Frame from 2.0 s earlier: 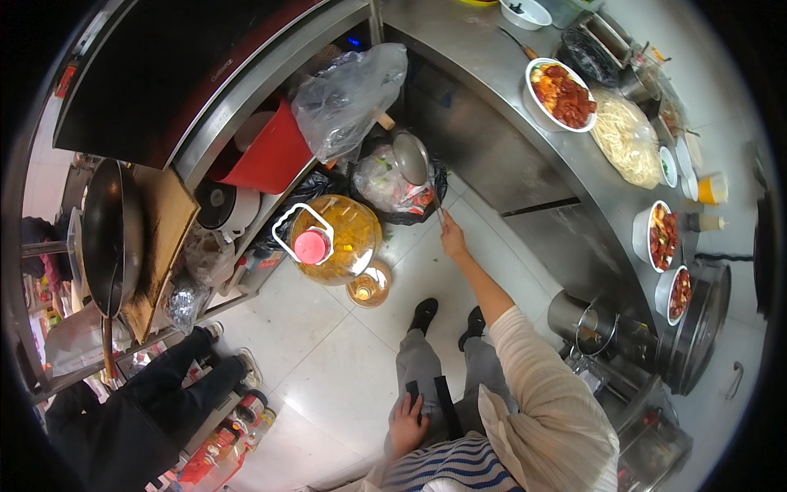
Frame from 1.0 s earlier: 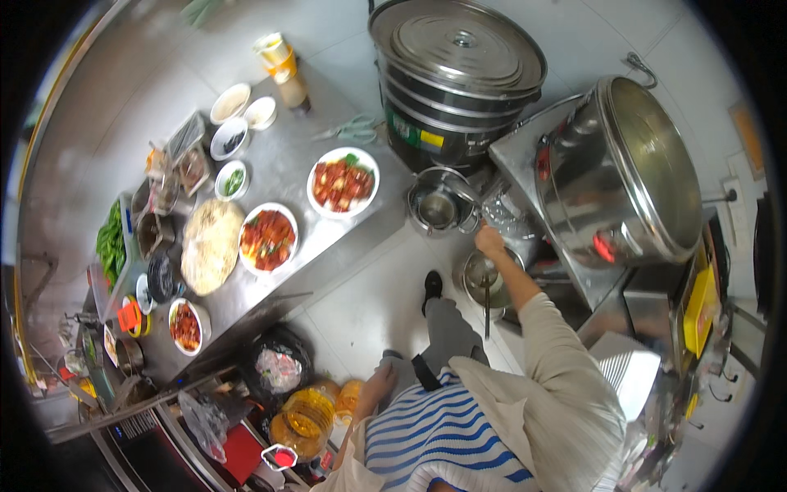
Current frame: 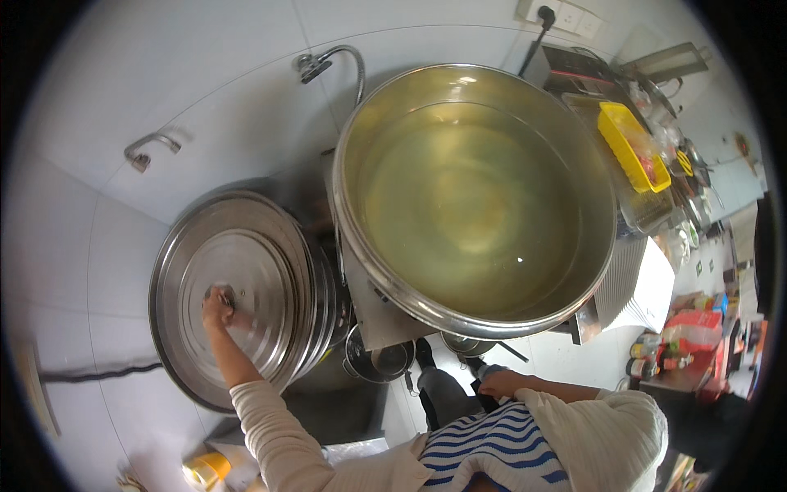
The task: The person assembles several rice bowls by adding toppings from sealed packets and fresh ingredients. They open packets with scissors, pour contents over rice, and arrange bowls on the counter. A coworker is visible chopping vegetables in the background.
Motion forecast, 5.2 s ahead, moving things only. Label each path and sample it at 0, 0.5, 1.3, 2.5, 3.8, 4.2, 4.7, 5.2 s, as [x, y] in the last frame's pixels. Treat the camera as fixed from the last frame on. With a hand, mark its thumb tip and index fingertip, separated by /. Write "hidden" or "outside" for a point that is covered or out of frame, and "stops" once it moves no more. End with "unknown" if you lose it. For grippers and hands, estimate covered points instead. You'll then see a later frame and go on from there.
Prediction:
large steel pot lid with knob: [231, 300] [200, 271] [497, 187] hidden hidden hidden hidden hidden
left hand: [229, 313]/[219, 296] [185, 290]/[177, 273] [482, 159]/[480, 134] [607, 482]/outside unknown
right hand: [481, 394]/[480, 394] [480, 393]/[473, 389] [518, 391]/[509, 380] [551, 487]/[546, 486] [709, 381]/[708, 382] [714, 366]/[714, 367] unknown

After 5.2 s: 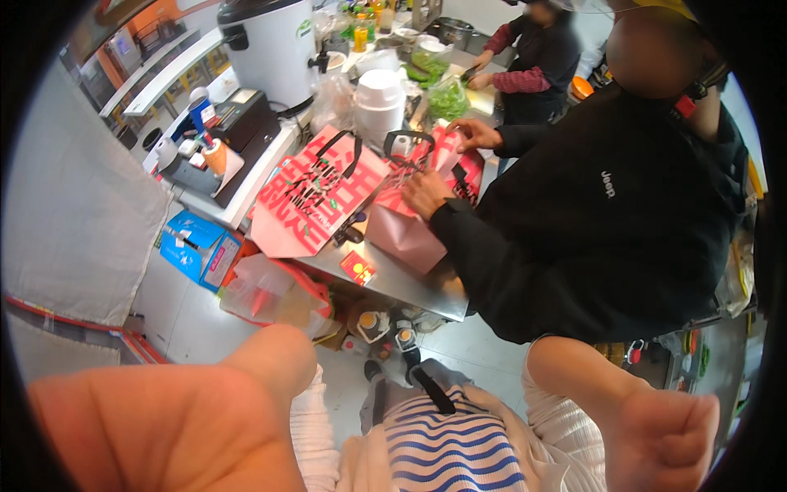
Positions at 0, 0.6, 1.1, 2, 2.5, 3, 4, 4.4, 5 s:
stack of clear plastic lids: hidden hidden hidden [471, 152] [498, 133] [510, 128] [451, 120] [439, 113] [443, 109]

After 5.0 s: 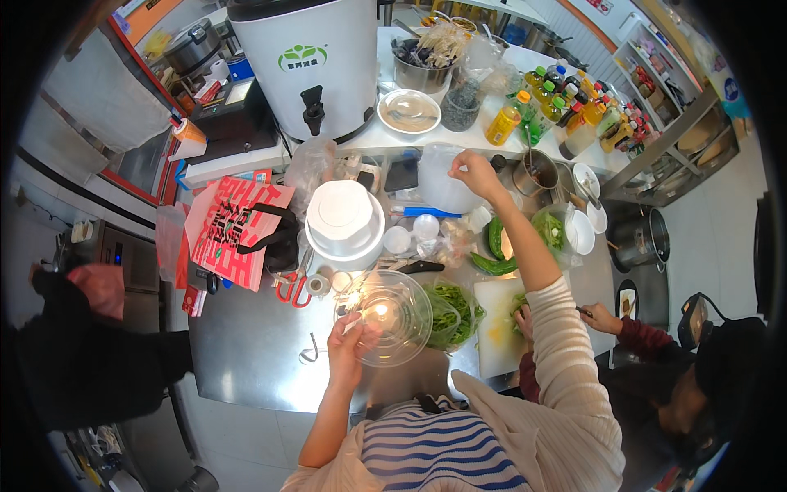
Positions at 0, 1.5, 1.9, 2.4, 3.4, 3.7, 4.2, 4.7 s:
stack of clear plastic lids: [386, 319] [238, 445] [197, 451] [217, 421] [159, 444] [144, 489] outside outside
single clear plastic lid: [448, 176] hidden hidden [216, 410] hidden hidden hidden outside
left hand: [358, 326]/[358, 316] [246, 458]/[216, 445] [218, 473]/[198, 455] [226, 453]/[213, 427] [179, 464]/[164, 454] outside outside outside
right hand: [451, 173]/[457, 171] [266, 458]/[267, 451] [234, 457]/[236, 453] [249, 432]/[248, 430] [195, 466]/[181, 462] outside outside outside

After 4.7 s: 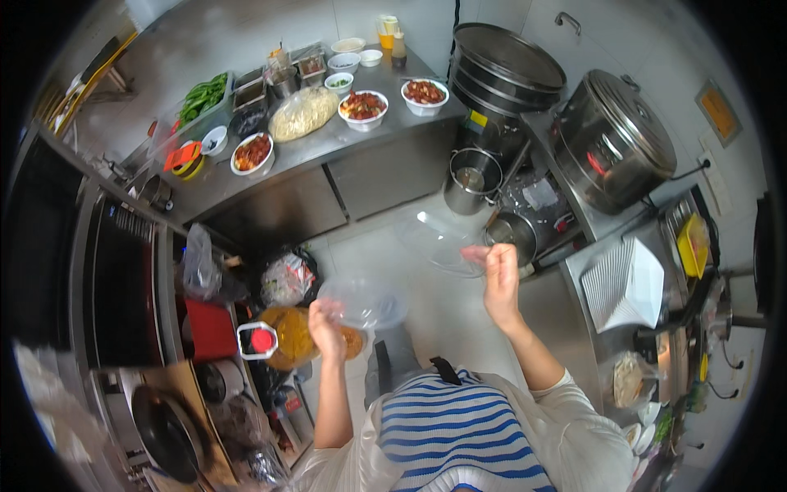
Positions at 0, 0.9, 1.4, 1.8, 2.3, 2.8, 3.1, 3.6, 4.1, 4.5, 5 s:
stack of clear plastic lids: [363, 301] [425, 138] [426, 155] [429, 148] [431, 147] [423, 137] [424, 138] [427, 131] [434, 117] [412, 117] [394, 137]
single clear plastic lid: [443, 244] [430, 94] [425, 103] [425, 106] [424, 105] [425, 102] [422, 96] [416, 94] [414, 85] stops
left hand: [322, 309]/[325, 298] [410, 108]/[419, 116] [410, 128]/[413, 138] [410, 122]/[411, 137] [411, 126]/[400, 124] [411, 119]/[398, 104] [434, 120]/[400, 108] [432, 114]/[393, 107] [419, 93]/[399, 101] [391, 106]/[396, 110] [362, 130]/[366, 129]
right hand: [490, 252]/[485, 252] [435, 79]/[435, 78] [431, 90]/[431, 90] [432, 94]/[433, 95] [434, 94]/[428, 89] [429, 97]/[412, 91] [432, 100]/[430, 82] [424, 102]/[422, 83] [436, 86]/[431, 93] [421, 91]/[413, 98] [397, 115]/[386, 118]

